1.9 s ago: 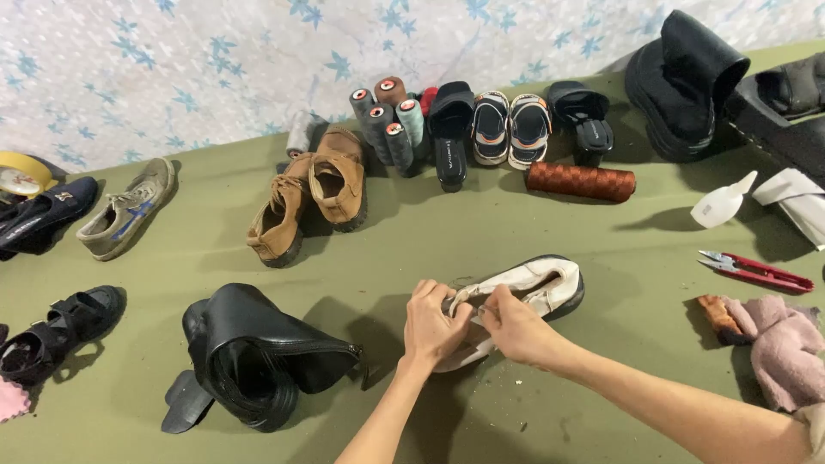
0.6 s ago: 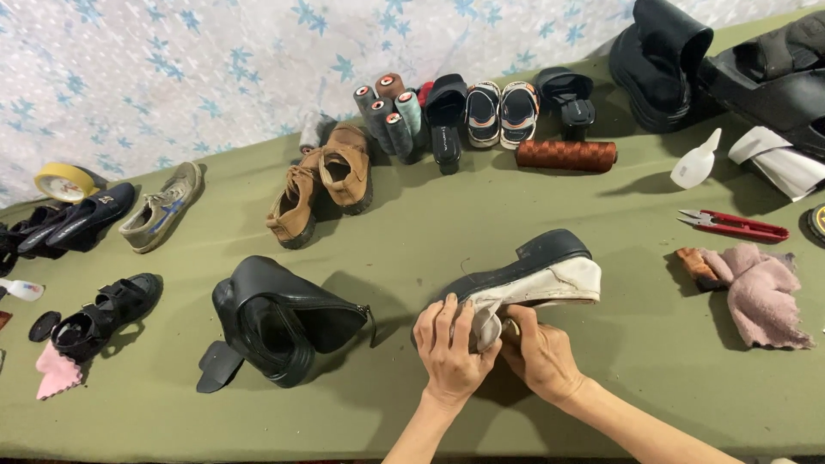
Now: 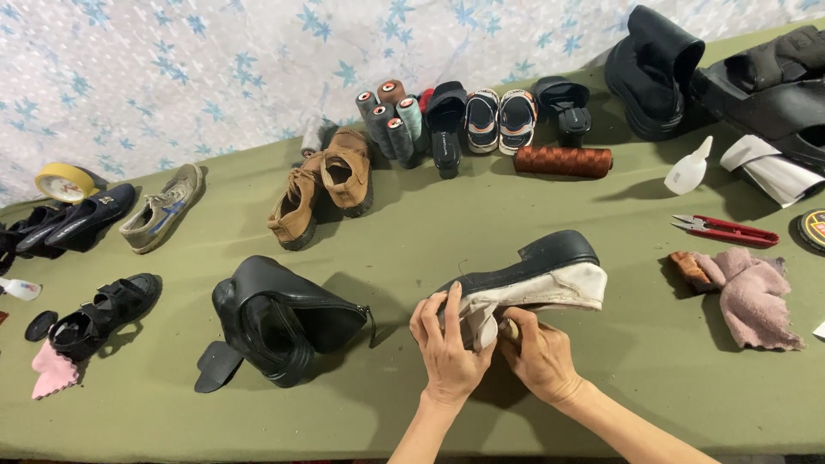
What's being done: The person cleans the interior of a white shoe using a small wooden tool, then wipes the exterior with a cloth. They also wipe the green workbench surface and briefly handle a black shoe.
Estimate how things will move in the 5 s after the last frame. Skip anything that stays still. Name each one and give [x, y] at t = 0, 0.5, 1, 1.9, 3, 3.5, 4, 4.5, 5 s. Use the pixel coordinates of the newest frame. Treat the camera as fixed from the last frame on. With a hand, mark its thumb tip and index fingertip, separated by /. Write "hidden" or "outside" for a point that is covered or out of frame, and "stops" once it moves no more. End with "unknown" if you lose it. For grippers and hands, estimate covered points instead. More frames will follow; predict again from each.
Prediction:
white shoe with black sole: [513, 291] [521, 290] [518, 281] [502, 259] [499, 260] [502, 260] [517, 272] [517, 279] [514, 278]
left hand: [493, 323]/[456, 287] [497, 316]/[468, 280] [501, 298]/[476, 271] [470, 266]/[459, 262] [466, 265]/[459, 264] [480, 267]/[458, 252] [504, 298]/[474, 275] [505, 322]/[477, 306] [502, 329]/[471, 300]
right hand: [507, 335]/[512, 314] [516, 338]/[519, 311] [514, 329]/[522, 302] [488, 290]/[487, 280] [486, 259]/[496, 272] [495, 306]/[499, 283] [516, 328]/[518, 303] [529, 329]/[519, 307] [524, 327]/[515, 301]

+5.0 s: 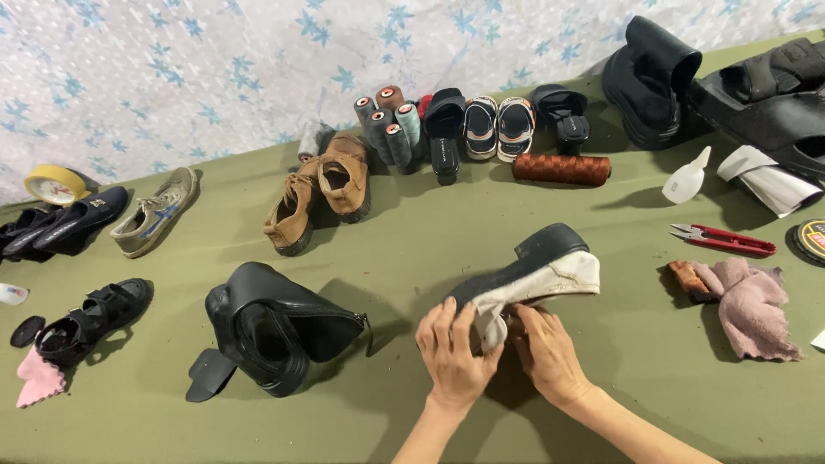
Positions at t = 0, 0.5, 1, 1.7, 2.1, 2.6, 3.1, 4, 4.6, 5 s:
white shoe with black sole: [513, 286] [508, 277] [498, 271] [500, 271] [500, 269] [502, 267] [506, 278] [509, 291] stops
left hand: [502, 339]/[470, 309] [484, 300]/[463, 279] [472, 277]/[458, 272] [471, 273]/[461, 269] [469, 274]/[462, 269] [466, 267]/[464, 266] [482, 291]/[464, 263] [490, 327]/[462, 298] [491, 329]/[454, 294] [492, 314]/[454, 284]
right hand: [522, 336]/[514, 310] [512, 325]/[500, 287] [497, 298]/[494, 287] [486, 289]/[491, 280] [491, 298]/[486, 285] [490, 281]/[491, 282] [507, 327]/[500, 294] [508, 339]/[505, 313] stops

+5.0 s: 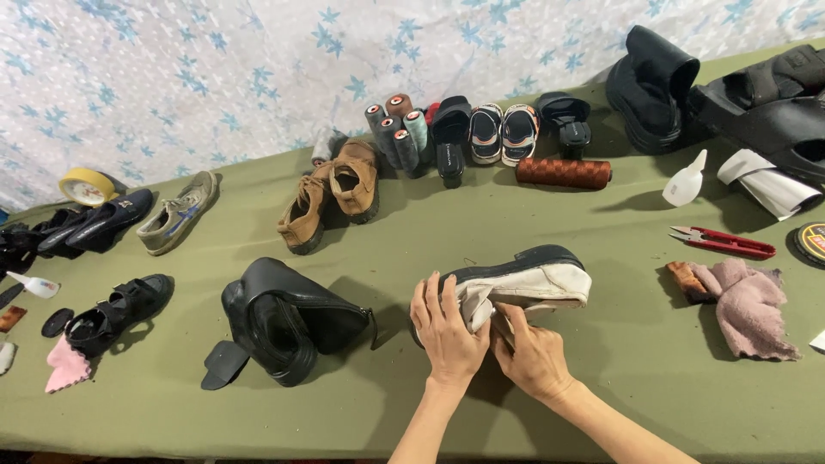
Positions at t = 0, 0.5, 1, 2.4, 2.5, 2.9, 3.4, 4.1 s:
white shoe with black sole: [505, 291] [500, 275] [500, 278] [503, 289] stops
left hand: [487, 306]/[452, 278] [464, 281]/[456, 278] [467, 284]/[457, 276] [472, 280]/[465, 280] [472, 280]/[466, 280] [470, 281]/[464, 281] [468, 284]/[462, 281] [473, 304]/[449, 280]
right hand: [501, 335]/[504, 308] [505, 309]/[497, 294] [500, 312]/[502, 307] [498, 319]/[504, 318] [502, 323]/[501, 319] [494, 320]/[497, 321] [491, 317]/[495, 317] [507, 344]/[507, 320]

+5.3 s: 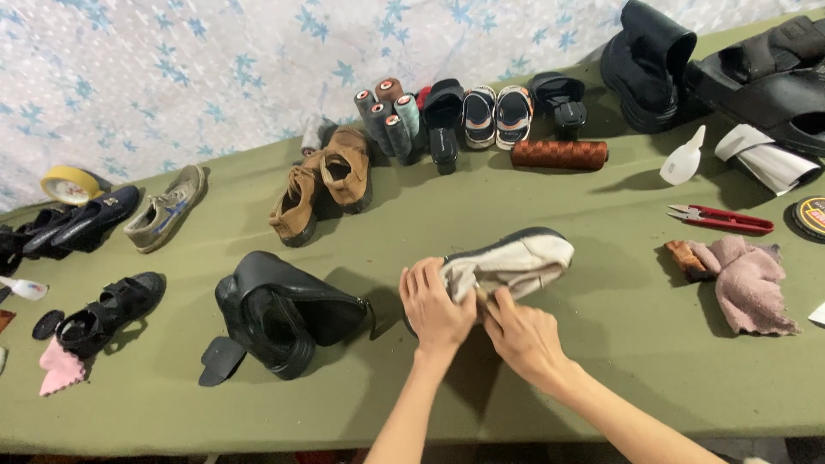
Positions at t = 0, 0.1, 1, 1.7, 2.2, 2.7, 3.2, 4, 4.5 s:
white shoe with black sole: [491, 275] [487, 269] [487, 268] [487, 270] [488, 273] [496, 281] [485, 293] stops
wooden-handled awl: [483, 298] [479, 290] [475, 285] [475, 296] [476, 302] [487, 314] [485, 321] stops
left hand: [465, 287]/[444, 265] [458, 281]/[439, 262] [456, 279]/[442, 270] [458, 281]/[441, 262] [459, 285]/[440, 265] [470, 299]/[440, 273] [440, 263]/[441, 250] [430, 271]/[431, 274] [428, 276]/[428, 282]
right hand: [489, 315]/[500, 305] [484, 307]/[498, 298] [474, 297]/[493, 306] [476, 312]/[500, 313] [472, 315]/[495, 322] [485, 328]/[504, 323] [481, 334]/[504, 332] stops

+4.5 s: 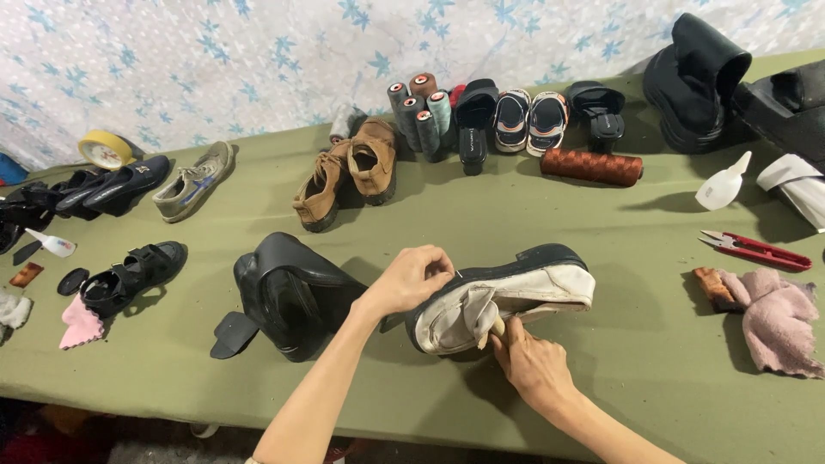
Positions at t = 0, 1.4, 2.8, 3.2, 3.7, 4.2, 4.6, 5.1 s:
right hand: [494, 340]/[516, 335] [497, 339]/[515, 336] [508, 339]/[510, 332] [492, 343]/[507, 352] [487, 348]/[514, 352] [488, 349]/[515, 350] [489, 356]/[505, 356] [489, 355]/[512, 334]

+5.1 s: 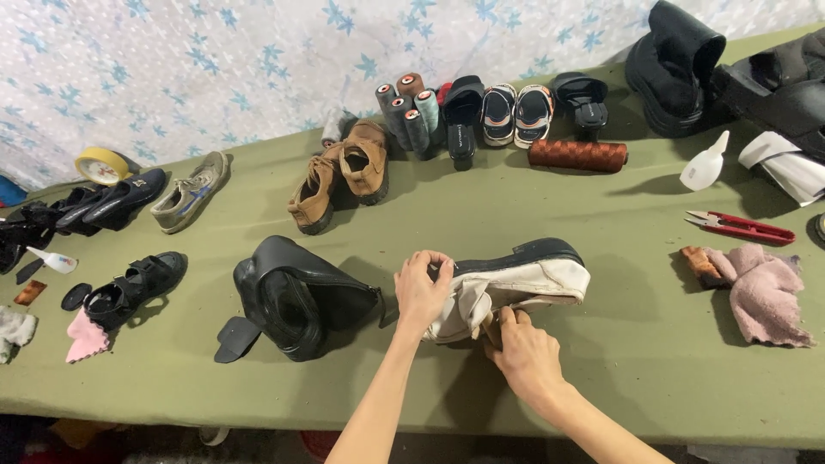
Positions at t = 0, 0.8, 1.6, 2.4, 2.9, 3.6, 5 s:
wooden-handled awl: [491, 326] [485, 317] [482, 310] [480, 305] [483, 308] [486, 312] [490, 320]
right hand: [486, 345]/[508, 324] [490, 337]/[501, 326] [487, 328]/[498, 330] [479, 320]/[501, 333] [485, 326]/[506, 336] [488, 329]/[507, 340] [490, 334]/[501, 338]

